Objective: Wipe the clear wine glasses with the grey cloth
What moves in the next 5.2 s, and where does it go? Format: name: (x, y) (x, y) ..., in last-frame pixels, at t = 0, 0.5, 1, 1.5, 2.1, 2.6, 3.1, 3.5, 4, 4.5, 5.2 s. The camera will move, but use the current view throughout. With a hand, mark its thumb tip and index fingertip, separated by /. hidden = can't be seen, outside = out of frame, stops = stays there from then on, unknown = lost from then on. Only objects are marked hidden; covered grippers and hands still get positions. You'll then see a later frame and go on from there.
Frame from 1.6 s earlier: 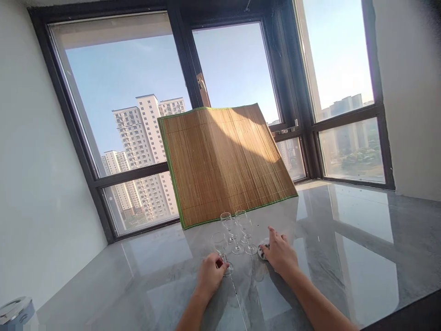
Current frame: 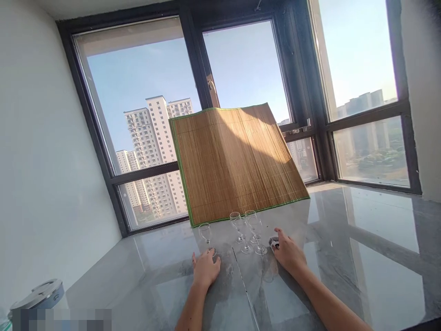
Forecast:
grey cloth: (274, 244) (266, 245) (265, 245) (265, 247) (263, 252) (242, 258) (234, 255) (218, 255) (233, 247) (229, 257) (229, 262)
clear wine glass: (236, 226) (236, 226) (236, 226) (236, 226) (236, 226) (236, 226) (236, 226) (236, 226) (235, 227) (222, 236) (209, 249)
clear wine glass: (244, 236) (244, 236) (244, 236) (255, 240) (253, 241) (240, 238) (228, 237) (210, 238) stops
left hand: (217, 258)/(216, 251) (234, 262)/(232, 253) (247, 261)/(251, 251) (205, 277)/(209, 266) (205, 272)/(208, 264) (206, 274)/(208, 264) stops
right hand: (278, 245)/(275, 230) (269, 247)/(265, 240) (268, 248)/(265, 240) (269, 246)/(264, 239) (265, 252)/(262, 245) (245, 259)/(240, 248) (237, 257)/(232, 247) (222, 256)/(217, 249) (232, 249)/(234, 239) (232, 264)/(224, 248) (237, 264)/(228, 256)

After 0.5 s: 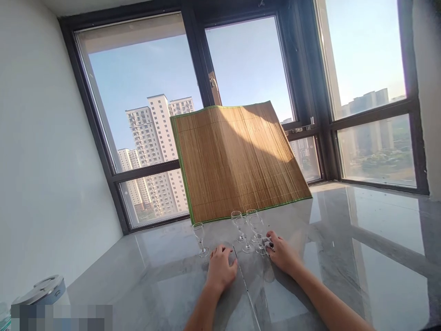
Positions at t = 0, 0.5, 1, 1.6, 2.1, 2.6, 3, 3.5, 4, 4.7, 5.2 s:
grey cloth: (268, 245) (267, 244) (267, 246) (264, 251) (243, 256) (235, 254) (219, 253) (235, 246) (230, 256) (231, 261) (251, 244)
clear wine glass: (238, 225) (238, 225) (238, 225) (238, 225) (238, 225) (238, 225) (238, 225) (237, 226) (224, 234) (211, 248) (209, 250)
clear wine glass: (246, 235) (246, 235) (256, 239) (255, 240) (242, 237) (230, 236) (212, 236) stops
left hand: (235, 260)/(234, 252) (249, 260)/(252, 250) (206, 275)/(210, 264) (206, 270)/(209, 262) (207, 272)/(209, 263) stops
right hand: (271, 246)/(267, 239) (270, 247)/(266, 239) (271, 245)/(266, 238) (267, 251)/(264, 244) (246, 258)/(242, 246) (238, 256)/(234, 245) (223, 255)/(219, 247) (234, 248)/(235, 238) (233, 263)/(226, 247) (238, 262)/(229, 255) (257, 247)/(249, 237)

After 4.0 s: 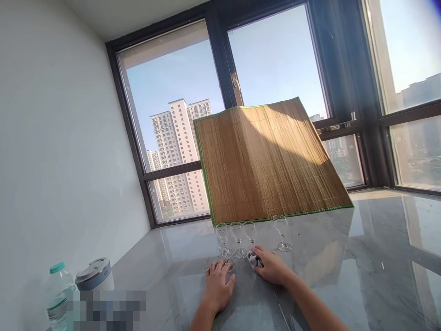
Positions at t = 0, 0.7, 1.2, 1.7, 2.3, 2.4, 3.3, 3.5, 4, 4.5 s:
grey cloth: (254, 260) (255, 266) (277, 251) (270, 262) hidden hidden (265, 275) (264, 284) (267, 256) (272, 248)
clear wine glass: (249, 237) (239, 250) stops
clear wine glass: (281, 233) (281, 233) (280, 230) (263, 238) hidden hidden (242, 269) stops
left hand: (233, 275)/(233, 264) (232, 276)/(232, 264) (232, 276)/(232, 265) (232, 276)/(233, 265) (232, 277)/(232, 266) (231, 276)/(232, 267) (232, 273)/(234, 278) (232, 273)/(234, 278) (232, 274)/(233, 281) (236, 274)/(232, 259)
right hand: (258, 268)/(249, 250) (264, 269)/(254, 259) (284, 255)/(274, 243) (280, 269)/(265, 262) unknown

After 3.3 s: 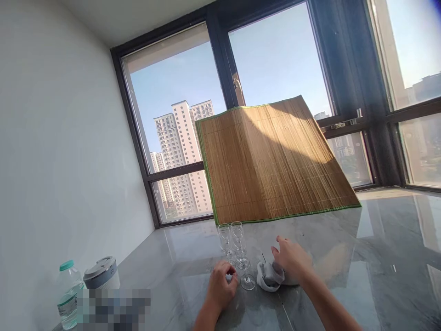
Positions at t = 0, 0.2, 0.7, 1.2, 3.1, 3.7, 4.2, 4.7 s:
grey cloth: (269, 277) (269, 285) (272, 257) (277, 249) (275, 243) (273, 238) (274, 240) (281, 244)
clear wine glass: (245, 269) (245, 269) (245, 269) (245, 271) (271, 247) (256, 242) (264, 247) (269, 251)
left hand: (235, 274)/(237, 279) (235, 274)/(237, 279) (235, 275)/(237, 282) (239, 274)/(235, 260) (272, 260)/(269, 254) (257, 253)/(255, 248) (261, 261)/(262, 256) (265, 260)/(266, 259)
right hand: (274, 251)/(276, 246) (258, 274)/(269, 259) (277, 260)/(265, 236) (283, 253)/(278, 231) (279, 247)/(276, 227) (272, 243)/(269, 221) (283, 244)/(269, 226) (289, 244)/(272, 229)

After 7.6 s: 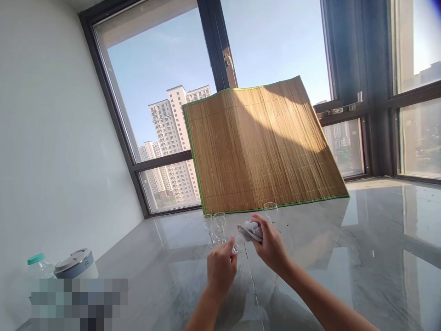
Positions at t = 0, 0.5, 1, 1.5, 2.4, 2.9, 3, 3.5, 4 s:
grey cloth: (251, 231) (253, 242) (258, 231) (247, 246) (249, 249) (249, 250) (249, 248) (258, 239) (248, 250)
clear wine glass: (233, 243) (239, 247) (234, 237) (238, 241) (242, 237) (243, 244) (244, 245) (253, 227) (254, 222)
left hand: (231, 254)/(235, 239) (231, 257)/(238, 242) (237, 247)/(234, 237) (239, 249)/(236, 234) (235, 243)/(243, 242) (240, 244)/(247, 259) (238, 243)/(246, 258) (215, 238)/(208, 234) (226, 241)/(220, 239)
right hand: (256, 237)/(249, 218) (254, 245)/(248, 226) (254, 231)/(256, 218) (242, 250)/(242, 229) (247, 244)/(249, 227) (246, 252)/(245, 234) (247, 250)/(247, 232) (258, 236)/(261, 221) (252, 253)/(242, 232)

